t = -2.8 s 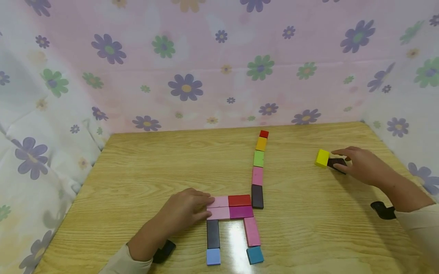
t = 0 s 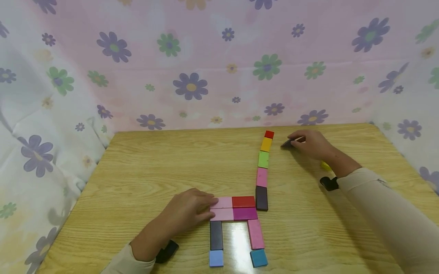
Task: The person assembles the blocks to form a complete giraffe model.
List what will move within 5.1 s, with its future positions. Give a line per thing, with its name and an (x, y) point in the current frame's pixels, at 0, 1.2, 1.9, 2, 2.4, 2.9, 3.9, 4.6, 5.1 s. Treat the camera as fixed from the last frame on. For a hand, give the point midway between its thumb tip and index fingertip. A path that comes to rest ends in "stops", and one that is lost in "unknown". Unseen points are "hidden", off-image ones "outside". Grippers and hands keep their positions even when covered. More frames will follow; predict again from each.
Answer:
black triangular block: (290, 143) (284, 137) (281, 134) stops
right hand: (294, 141) (286, 136) (283, 132) (283, 132) (283, 131) (291, 132) (327, 161) (326, 168) (325, 168)

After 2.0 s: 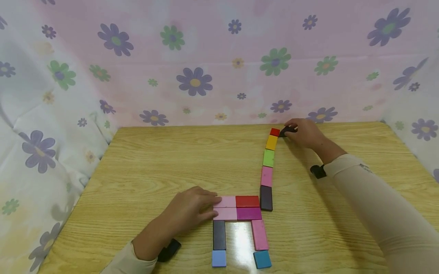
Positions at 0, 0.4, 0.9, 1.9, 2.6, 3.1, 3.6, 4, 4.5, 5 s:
yellow block: (336, 164) (336, 164) (336, 164) (339, 162) (332, 166) (332, 167) (330, 167) (325, 170) (302, 176) (251, 193)
right hand: (289, 130) (290, 129) (298, 130) (335, 161) (333, 168) (333, 169) (331, 170) (325, 172) (304, 179) (252, 199)

